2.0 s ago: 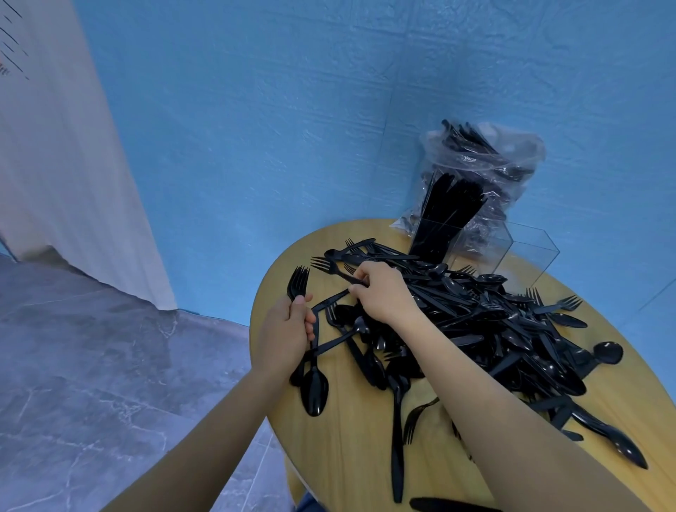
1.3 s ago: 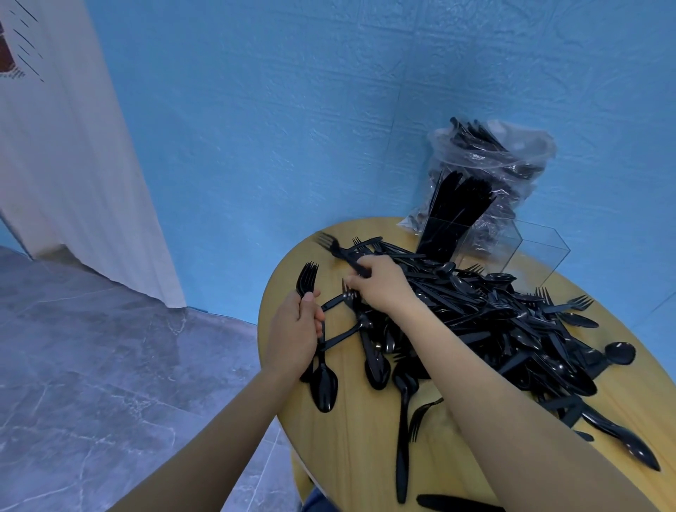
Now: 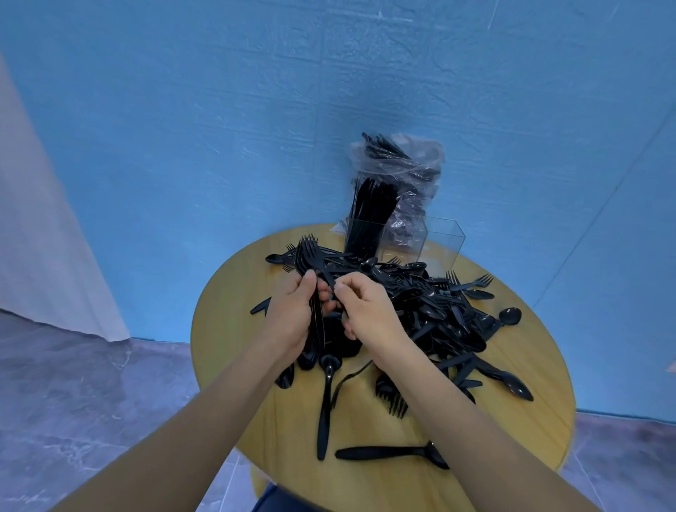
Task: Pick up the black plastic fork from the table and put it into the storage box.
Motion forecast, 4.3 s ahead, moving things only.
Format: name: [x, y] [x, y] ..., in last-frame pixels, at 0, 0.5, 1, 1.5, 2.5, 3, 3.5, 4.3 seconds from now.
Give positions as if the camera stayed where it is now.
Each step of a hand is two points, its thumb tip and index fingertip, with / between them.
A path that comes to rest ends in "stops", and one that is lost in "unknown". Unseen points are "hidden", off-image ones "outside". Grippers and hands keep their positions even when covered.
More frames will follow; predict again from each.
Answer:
bunch of black plastic forks: [312, 296] [318, 309] [328, 350] [323, 353] [321, 330] [363, 310] [362, 314] [354, 349]
black plastic fork: [393, 391] [393, 391] [393, 391] [380, 377] [370, 308] [384, 309] [378, 321] hidden
left hand: [312, 270]/[330, 278] [312, 281]/[328, 277] [328, 322]/[344, 321] [326, 325]/[338, 323] [321, 304]/[336, 311] [368, 289]/[382, 283] [375, 298]/[386, 300] [371, 320]/[379, 338]
right hand: [337, 283]/[329, 289] [337, 307]/[323, 290] [416, 404]/[389, 374] [390, 379]/[355, 367] [371, 299]/[364, 296] [380, 271]/[382, 279] [394, 273]/[381, 290] [363, 294]/[368, 298]

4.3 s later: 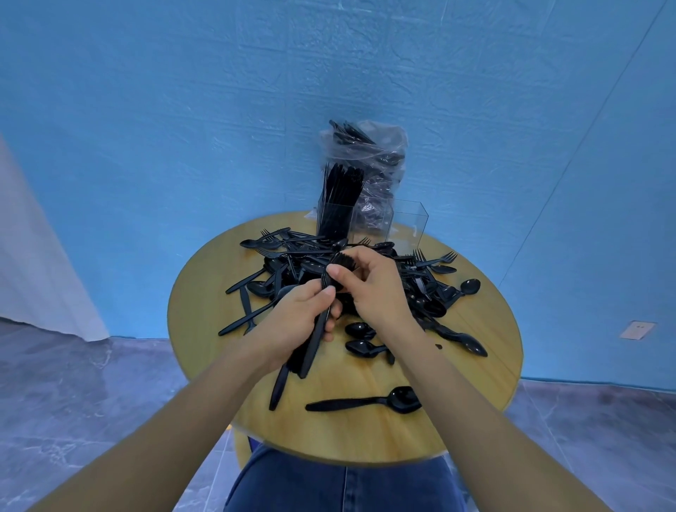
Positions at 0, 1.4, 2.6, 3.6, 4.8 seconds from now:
bunch of black plastic forks: [320, 314] [332, 304] [264, 304] [273, 300] [281, 296]
black plastic fork: hidden hidden hidden [314, 293] [341, 263]
left hand: [335, 286]/[342, 301] [336, 275]/[349, 277] [262, 276]/[269, 289] [276, 279]/[283, 291] [284, 275]/[290, 289]
right hand: [327, 264]/[331, 267] [345, 271]/[342, 273] [327, 303]/[314, 287] [315, 292]/[313, 281] [359, 246]/[360, 247]

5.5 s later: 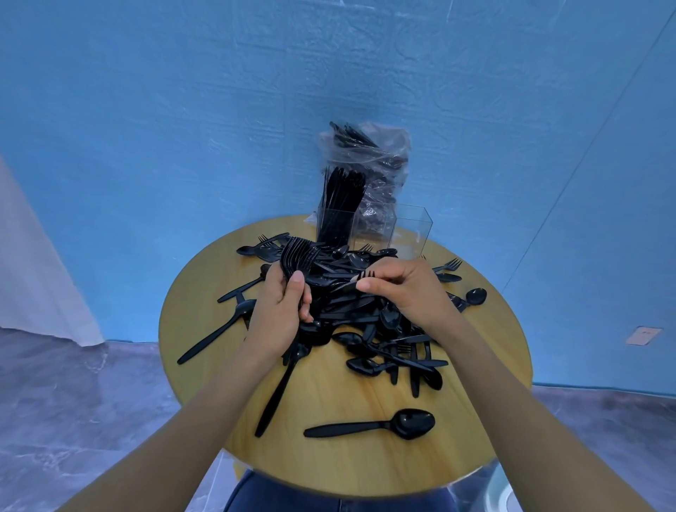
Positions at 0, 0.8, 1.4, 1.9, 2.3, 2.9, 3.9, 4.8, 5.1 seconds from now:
bunch of black plastic forks: [295, 290] [335, 273] [328, 283] [322, 267] [327, 262] [372, 259] [412, 191] [382, 218] [382, 218]
black plastic fork: [340, 287] [360, 275] hidden hidden hidden hidden hidden hidden hidden
black plastic fork: hidden hidden hidden [361, 279] [374, 258] hidden hidden hidden hidden
left hand: [298, 268]/[305, 276] [342, 256]/[346, 264] [339, 269]/[345, 271] [330, 252]/[337, 261] [332, 246]/[339, 252] [381, 246]/[390, 249] [382, 203]/[383, 194] [392, 259]/[390, 249] [398, 281]/[393, 271]
right hand: [355, 284]/[356, 285] [375, 241]/[370, 233] [349, 243]/[353, 239] [376, 281]/[370, 269] [397, 248]/[385, 244] [385, 230]/[403, 219] [435, 176]/[432, 177] [421, 236]/[417, 235] [411, 267]/[406, 267]

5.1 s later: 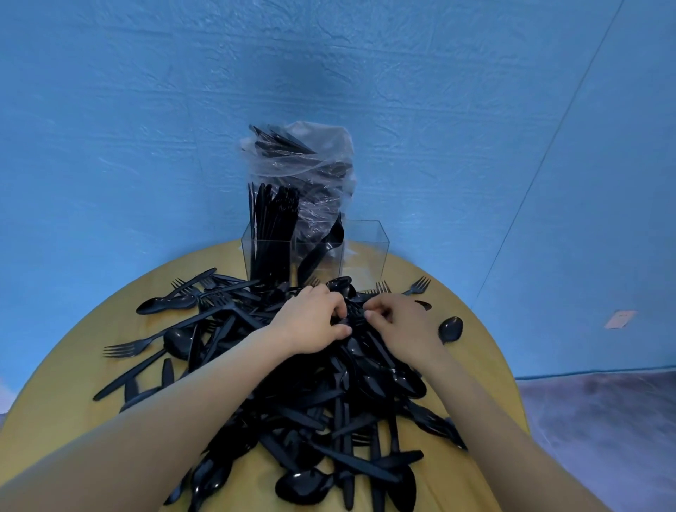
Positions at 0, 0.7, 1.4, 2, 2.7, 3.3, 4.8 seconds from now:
bunch of black plastic forks: hidden hidden [338, 283] [276, 329] [239, 369] [236, 373] [254, 333]
black plastic fork: [370, 338] [372, 298] [340, 283] hidden hidden hidden hidden
black plastic fork: hidden [334, 406] [334, 406] [334, 406] [331, 392] [329, 381] [285, 370]
left hand: [353, 325]/[345, 311] [336, 273]/[332, 276] [338, 251]/[332, 256] [286, 308]/[299, 319] [245, 349]/[263, 351] [246, 352]/[261, 362] [267, 309]/[274, 325]
right hand: [366, 306]/[362, 304] [368, 263]/[363, 268] [352, 248]/[351, 255] [343, 330]/[344, 335] [301, 362]/[344, 348] [330, 351]/[337, 358] [298, 316]/[289, 348]

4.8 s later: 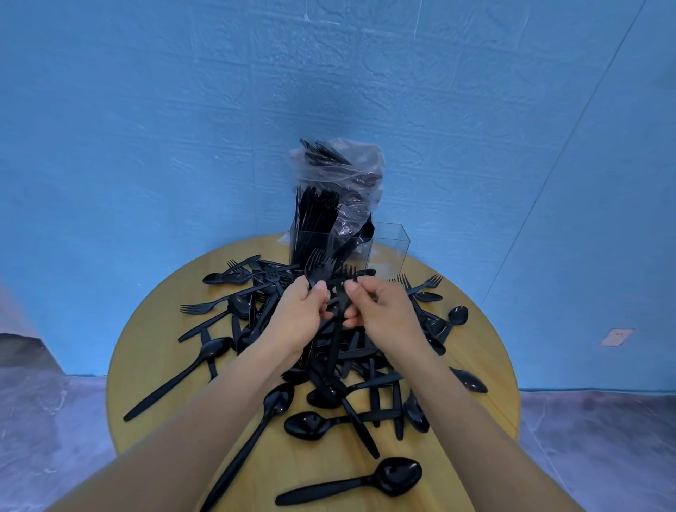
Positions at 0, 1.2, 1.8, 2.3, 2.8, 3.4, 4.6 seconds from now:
bunch of black plastic forks: [309, 296] [343, 356] [305, 365] [305, 365] [309, 364] [309, 368] [344, 387]
black plastic fork: hidden hidden hidden [367, 378] [368, 354] [386, 319] hidden
left hand: [320, 279]/[325, 291] [354, 328]/[365, 342] [311, 341]/[327, 349] [313, 344]/[321, 369] [314, 343]/[326, 352] [317, 345]/[324, 370] [356, 358]/[369, 360]
right hand: [346, 283]/[339, 305] [357, 311]/[353, 299] [393, 355]/[390, 345] [380, 357]/[383, 342] [403, 336]/[394, 323] [433, 285]/[428, 279] [375, 344]/[367, 310]

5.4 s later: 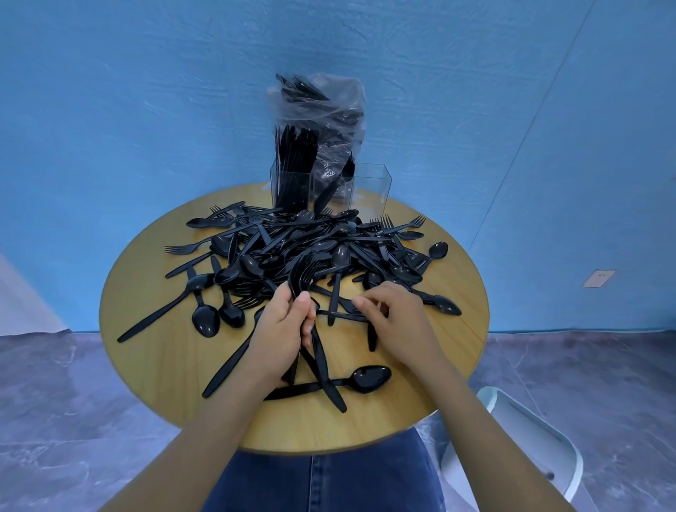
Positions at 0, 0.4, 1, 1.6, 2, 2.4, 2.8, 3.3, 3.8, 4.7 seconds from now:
bunch of black plastic forks: [297, 315] [297, 314] [297, 313] [321, 285] [376, 294] [403, 301] [386, 297] [370, 300] [368, 301] [374, 297]
black plastic fork: hidden hidden [379, 272] [392, 257] [392, 284] hidden hidden hidden hidden hidden
black plastic fork: hidden hidden hidden hidden hidden hidden hidden [396, 306] [396, 306] [415, 284]
left hand: [304, 290]/[312, 307] [304, 290]/[311, 306] [304, 290]/[311, 306] [333, 264]/[341, 277] [387, 267]/[402, 268] [419, 277]/[431, 286] [400, 277]/[413, 284] [384, 277]/[389, 288] [380, 280]/[383, 297] [385, 275]/[388, 278]
right hand: [352, 297]/[351, 303] [345, 298]/[353, 295] [382, 264]/[378, 259] [400, 229]/[403, 224] [407, 244]/[418, 239] [424, 257]/[427, 241] [443, 274]/[442, 254] [425, 310]/[427, 308] [413, 303]/[417, 285] [457, 285]/[457, 280]

